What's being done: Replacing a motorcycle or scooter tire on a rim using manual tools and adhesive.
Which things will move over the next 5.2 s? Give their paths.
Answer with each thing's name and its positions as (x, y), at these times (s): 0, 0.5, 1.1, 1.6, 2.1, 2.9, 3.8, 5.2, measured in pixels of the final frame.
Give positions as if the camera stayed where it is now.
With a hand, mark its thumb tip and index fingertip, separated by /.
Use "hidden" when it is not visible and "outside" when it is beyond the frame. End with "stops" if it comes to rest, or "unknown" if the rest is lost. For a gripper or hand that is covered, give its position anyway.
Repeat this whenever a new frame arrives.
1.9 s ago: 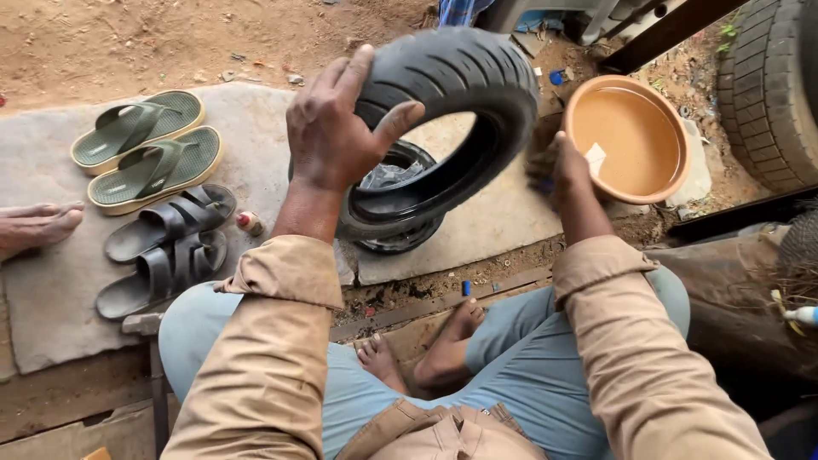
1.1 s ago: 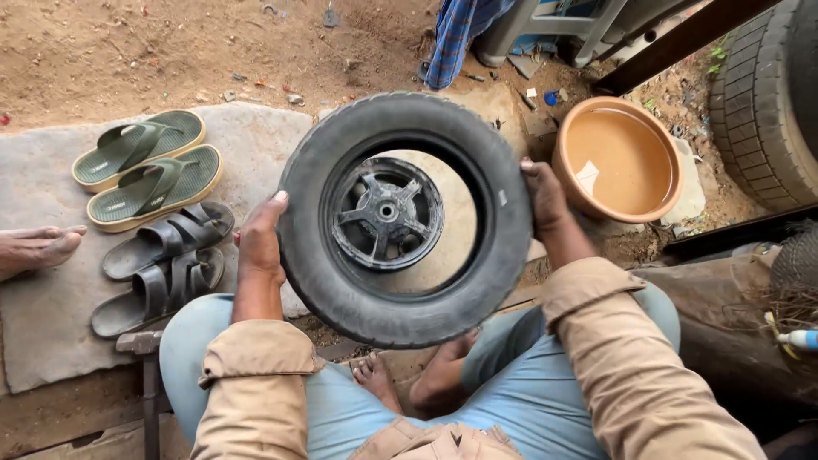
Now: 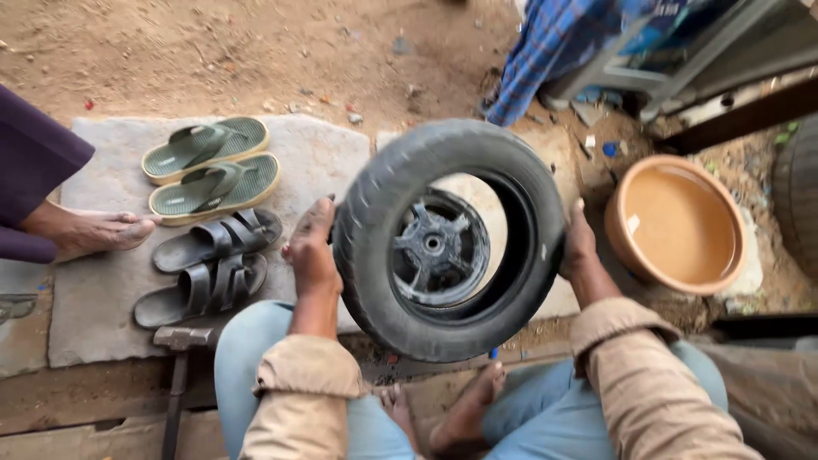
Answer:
black rubber scooter tire: (450, 240) (470, 220) (461, 229) (459, 231) (457, 241) (474, 255) (459, 221) (436, 249)
left hand: (322, 205)/(330, 196) (326, 205)/(336, 188) (320, 208)/(331, 195) (322, 210)/(327, 199) (315, 230)/(341, 230) (299, 226)/(354, 218) (300, 223)/(337, 208) (357, 247)/(346, 254)
right hand: (578, 200)/(540, 202) (604, 197)/(579, 186) (597, 199)/(568, 191) (595, 202)/(560, 194) (594, 207)/(568, 201) (625, 205)/(596, 192) (600, 201)/(568, 190) (535, 223)/(524, 232)

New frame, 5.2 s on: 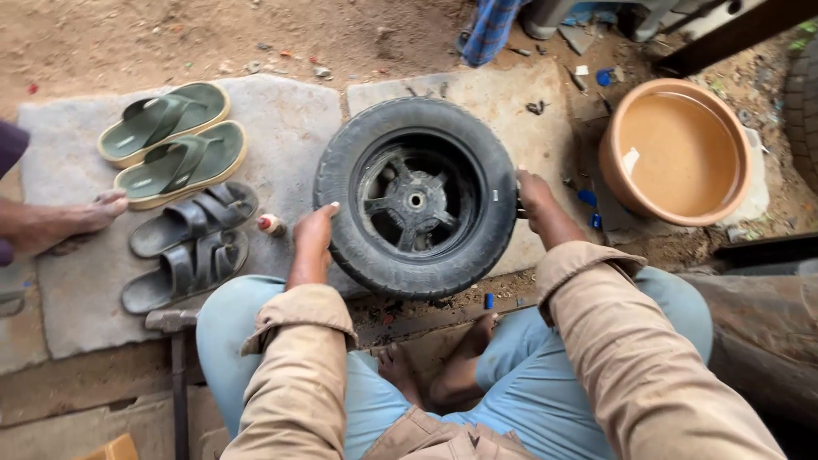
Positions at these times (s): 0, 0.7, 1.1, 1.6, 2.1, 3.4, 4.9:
small adhesive bottle with red nozzle: (270, 225) (270, 225) (272, 213) (346, 205) (374, 180) (474, 187) (394, 132)
left hand: (335, 201)/(327, 210) (293, 221)/(254, 223) (292, 216)/(268, 217) (365, 199)/(347, 198) (327, 184)/(325, 192) (310, 169)/(305, 177) (304, 169)/(293, 176)
right hand: (521, 165)/(512, 176) (518, 159)/(546, 137) (519, 173)/(548, 153) (389, 232)/(404, 177) (394, 192)/(428, 156) (479, 176)/(503, 175) (408, 133)/(433, 97)

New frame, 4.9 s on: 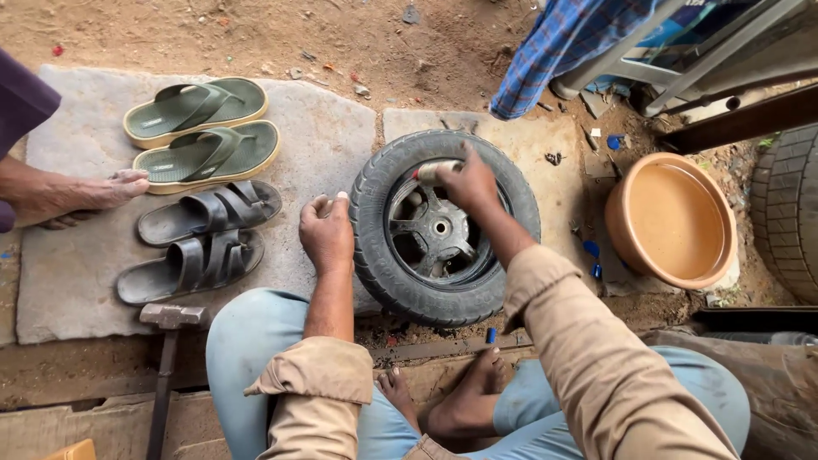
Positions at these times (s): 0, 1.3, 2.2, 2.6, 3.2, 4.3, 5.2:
small adhesive bottle with red nozzle: (437, 171) (578, 274) (584, 272) stops
left hand: (343, 195)/(325, 199) (340, 204)/(329, 203) (350, 202)/(331, 204) (359, 221)/(344, 226) (364, 230)/(344, 228) (362, 232)/(343, 229) (357, 222)/(348, 227)
right hand: (441, 172)/(468, 141) (562, 274)/(580, 273) (492, 294)/(456, 281) (444, 291)/(408, 274) (455, 191)/(461, 164) (448, 308)/(430, 281) (385, 222)/(387, 222)

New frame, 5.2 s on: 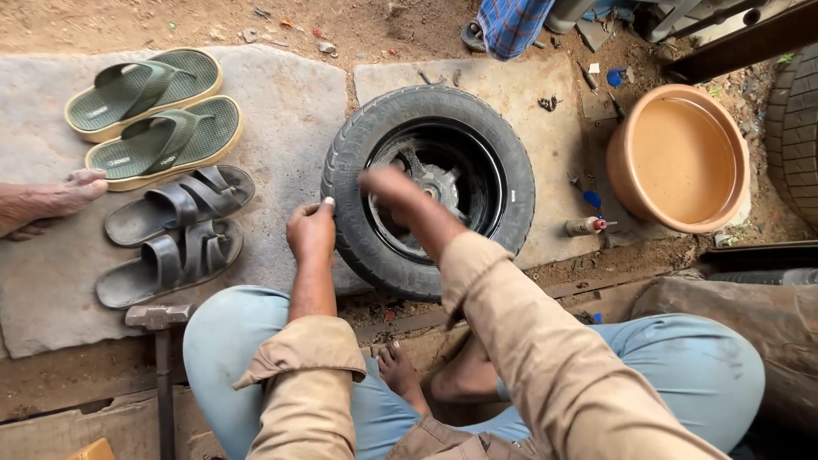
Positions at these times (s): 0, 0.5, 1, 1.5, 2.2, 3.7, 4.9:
black rubber scooter tire: (428, 192) (420, 191) (416, 181) (464, 160) (462, 161) (445, 176) (445, 184)
left hand: (332, 200)/(323, 206) (326, 182)/(318, 209) (341, 172)/(320, 181) (444, 203)/(326, 133) (443, 182)/(329, 104) (416, 194)/(313, 120) (419, 166)/(317, 102)
right hand: (364, 195)/(367, 194) (522, 200)/(489, 182) (528, 195)/(519, 188) (491, 199)/(501, 177) (375, 292)/(377, 228) (459, 202)/(457, 215) (518, 137)/(480, 106)

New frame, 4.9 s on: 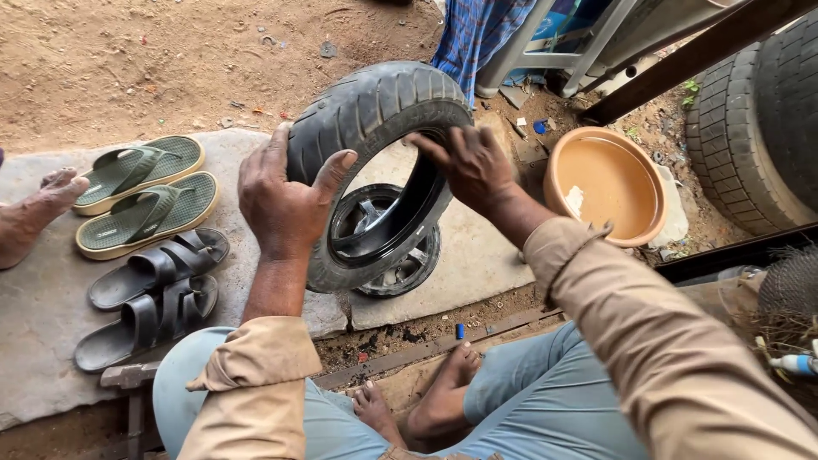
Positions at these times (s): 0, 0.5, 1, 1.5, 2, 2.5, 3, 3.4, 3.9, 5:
left hand: (356, 159)/(284, 129) (353, 160)/(280, 128) (355, 158)/(288, 126) (346, 157)/(283, 131) (348, 157)/(284, 131) (353, 159)/(288, 132) (351, 166)/(288, 141) stops
right hand: (449, 156)/(411, 133) (416, 239)/(395, 209) (355, 283)/(359, 234) (355, 238)/(357, 229) (447, 146)/(408, 135) (361, 291)/(354, 243) (367, 229)/(366, 221) (443, 206)/(437, 179) (357, 244)/(363, 191) (439, 164)/(399, 153)

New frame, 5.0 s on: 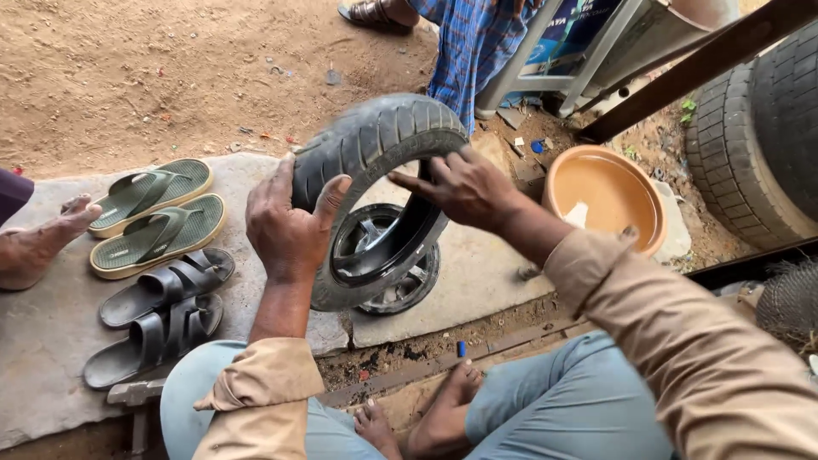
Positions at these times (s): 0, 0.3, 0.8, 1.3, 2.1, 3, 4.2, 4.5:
black rubber scooter tire: (378, 201) (377, 194) (378, 190) (382, 193) (377, 193) (395, 197) (393, 213) (389, 220)
left hand: (348, 180)/(288, 155) (345, 178)/(285, 153) (346, 179)/(286, 154) (347, 181)/(286, 154) (346, 185)/(287, 157) (349, 208)/(333, 228) (397, 204)/(324, 165) (399, 208)/(331, 168)
right hand: (439, 176)/(399, 165) (443, 226)/(430, 209) (457, 148)/(445, 152) (458, 191)/(428, 168) (370, 244)/(370, 234) (579, 337)/(582, 315) (589, 367)/(604, 365) (595, 369)/(611, 367)

